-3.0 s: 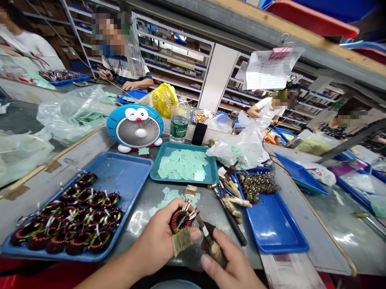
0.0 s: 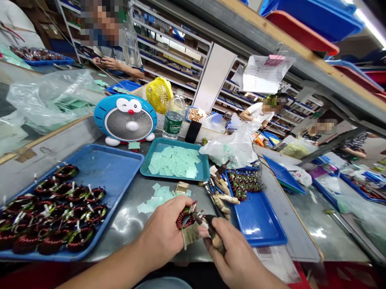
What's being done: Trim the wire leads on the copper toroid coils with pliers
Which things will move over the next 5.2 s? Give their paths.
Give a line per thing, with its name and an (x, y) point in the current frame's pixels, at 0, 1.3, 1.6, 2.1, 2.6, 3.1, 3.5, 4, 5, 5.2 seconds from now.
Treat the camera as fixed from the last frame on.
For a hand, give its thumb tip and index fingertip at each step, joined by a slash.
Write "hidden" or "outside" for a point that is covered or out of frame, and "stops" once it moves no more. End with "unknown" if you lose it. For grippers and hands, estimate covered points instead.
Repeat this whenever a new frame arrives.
copper toroid coil: (186, 218) (188, 236) (187, 232) (190, 235) (191, 240) (193, 234) (193, 237) (197, 249) (199, 235) (199, 236)
pliers with wrapped handles: (209, 229) (214, 242) (209, 241) (215, 243) (214, 247) (223, 246) (227, 247) (226, 257) (217, 251) (217, 255)
left hand: (204, 228)/(194, 217) (201, 253)/(196, 238) (202, 248)/(194, 233) (200, 244)/(196, 235) (204, 248)/(199, 243) (201, 237)/(199, 232) (197, 239)/(199, 234) (207, 255)/(205, 251) (216, 253)/(208, 235) (216, 247)/(207, 239)
right hand: (215, 247)/(207, 236) (210, 252)/(213, 251) (205, 253)/(208, 251) (213, 248)/(210, 243) (208, 254)/(209, 252) (226, 254)/(228, 254) (232, 256)/(234, 256) (224, 267)/(231, 267) (211, 261)/(210, 255) (210, 262)/(211, 259)

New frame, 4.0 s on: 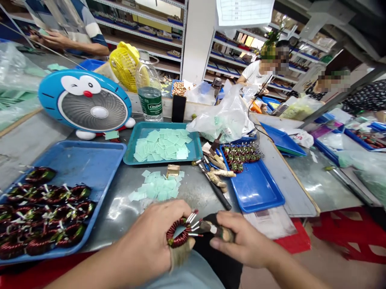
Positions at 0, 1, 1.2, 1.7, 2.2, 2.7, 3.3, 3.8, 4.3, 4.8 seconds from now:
copper toroid coil: (179, 233) (182, 218) (181, 219) (178, 213) (185, 216) (182, 210) (183, 213) (182, 209) (178, 211) (178, 213)
pliers with wrapped handles: (216, 230) (207, 226) (208, 230) (212, 216) (216, 219) (210, 215) (211, 219) (211, 219) (206, 218) (212, 216)
left hand: (191, 236)/(188, 233) (201, 232)/(192, 217) (201, 227)/(190, 221) (201, 225)/(190, 209) (211, 228)/(195, 218) (203, 216)/(191, 208) (200, 214)/(192, 211) (202, 219)/(190, 210) (206, 229)/(189, 210) (208, 237)/(188, 210)
right hand: (214, 240)/(221, 239) (201, 236)/(200, 231) (201, 236)/(201, 235) (212, 224)/(207, 214) (212, 221)/(210, 220) (206, 225)/(207, 225) (206, 229)/(205, 222) (204, 232)/(202, 226) (201, 229)/(204, 228) (208, 225)/(212, 224)

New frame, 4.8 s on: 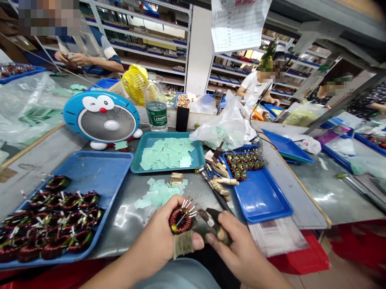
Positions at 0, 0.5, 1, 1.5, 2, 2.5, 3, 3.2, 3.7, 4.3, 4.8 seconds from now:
copper toroid coil: (180, 221) (183, 234) (178, 237) (185, 230) (194, 242) (197, 235) (185, 222) (184, 220) (184, 211) (180, 220) (176, 221)
pliers with wrapped handles: (214, 226) (219, 242) (217, 239) (213, 229) (218, 231) (217, 230) (213, 235) (212, 235) (211, 226) (215, 239) (221, 235)
left hand: (208, 245)/(191, 219) (204, 251)/(192, 236) (207, 251)/(190, 237) (210, 254)/(204, 236) (199, 241)/(211, 238) (203, 227)/(212, 229) (205, 240)/(197, 216) (203, 234)/(195, 215) (200, 222)/(191, 204) (202, 246)/(189, 218) (199, 251)/(187, 213)
right hand: (211, 236)/(214, 234) (221, 253)/(225, 253) (219, 244)/(220, 245) (219, 231)/(209, 222) (223, 234)/(211, 222) (218, 237)/(209, 219) (211, 255)/(207, 242) (210, 253)/(207, 241) (215, 238)/(210, 231) (215, 252)/(215, 252) (220, 253)/(221, 248)

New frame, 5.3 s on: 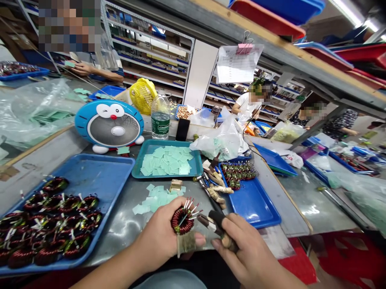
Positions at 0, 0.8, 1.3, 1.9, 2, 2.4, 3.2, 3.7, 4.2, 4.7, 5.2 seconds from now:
copper toroid coil: (183, 221) (185, 234) (186, 228) (189, 236) (189, 237) (184, 235) (181, 235) (180, 240) (178, 230) (176, 233) (183, 226)
pliers with wrapped handles: (216, 230) (217, 240) (222, 235) (225, 240) (225, 240) (225, 246) (220, 233) (218, 238) (212, 229) (218, 225) (217, 231)
left hand: (204, 246)/(191, 222) (209, 258)/(192, 242) (205, 240)/(199, 233) (200, 226)/(199, 240) (200, 228)/(197, 242) (198, 236)/(190, 247) (199, 248)/(189, 233) (198, 254)/(186, 245) (192, 251)/(185, 235) (190, 262)/(185, 229) (201, 255)/(187, 224)
right hand: (218, 240)/(220, 241) (221, 248)/(214, 246) (229, 237)/(222, 232) (227, 251)/(232, 251) (228, 255)/(234, 255) (234, 261)/(237, 260) (228, 247)/(232, 244) (223, 249)/(227, 244) (220, 238)/(220, 239) (219, 234)/(221, 233) (224, 252)/(219, 242)

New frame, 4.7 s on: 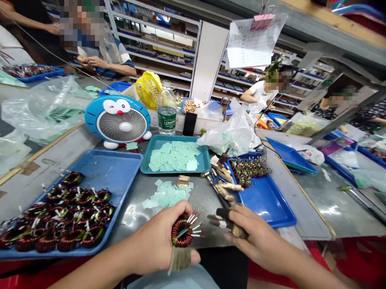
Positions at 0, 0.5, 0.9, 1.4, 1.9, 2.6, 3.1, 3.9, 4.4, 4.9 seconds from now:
copper toroid coil: (182, 233) (189, 225) (185, 236) (187, 232) (188, 218) (196, 212) (197, 229) (197, 234) (188, 226) (185, 229)
pliers with wrapped handles: (227, 225) (225, 231) (224, 236) (226, 236) (221, 230) (216, 222) (230, 226) (230, 233) (226, 226) (219, 220)
left hand: (196, 264)/(191, 229) (208, 257)/(193, 223) (202, 277)/(192, 233) (196, 248)/(194, 231) (208, 234)/(195, 214) (211, 220)/(199, 215) (211, 246)/(203, 232) (214, 269)/(203, 232) (202, 252)/(199, 226) (199, 264)/(194, 226)
right hand: (227, 234)/(229, 233) (233, 255)/(228, 243) (231, 260)/(233, 252) (238, 254)/(234, 247) (223, 253)/(219, 241) (227, 235)/(221, 229) (236, 233)/(240, 235) (239, 247)/(238, 241) (229, 242)/(234, 236) (219, 226)/(217, 222)

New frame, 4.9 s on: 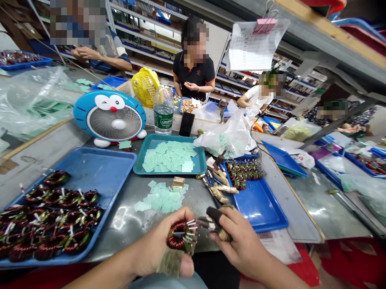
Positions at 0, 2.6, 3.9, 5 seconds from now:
copper toroid coil: (180, 237) (190, 261) (194, 259) (197, 236)
pliers with wrapped handles: (215, 226) (219, 254) (226, 253) (231, 236)
left hand: (194, 278)/(189, 233) outside/(199, 255) outside/(205, 260) (215, 266)/(208, 238)
right hand: (215, 232)/(213, 228) (232, 250)/(222, 245) (242, 245)/(233, 244) (231, 239)/(224, 223)

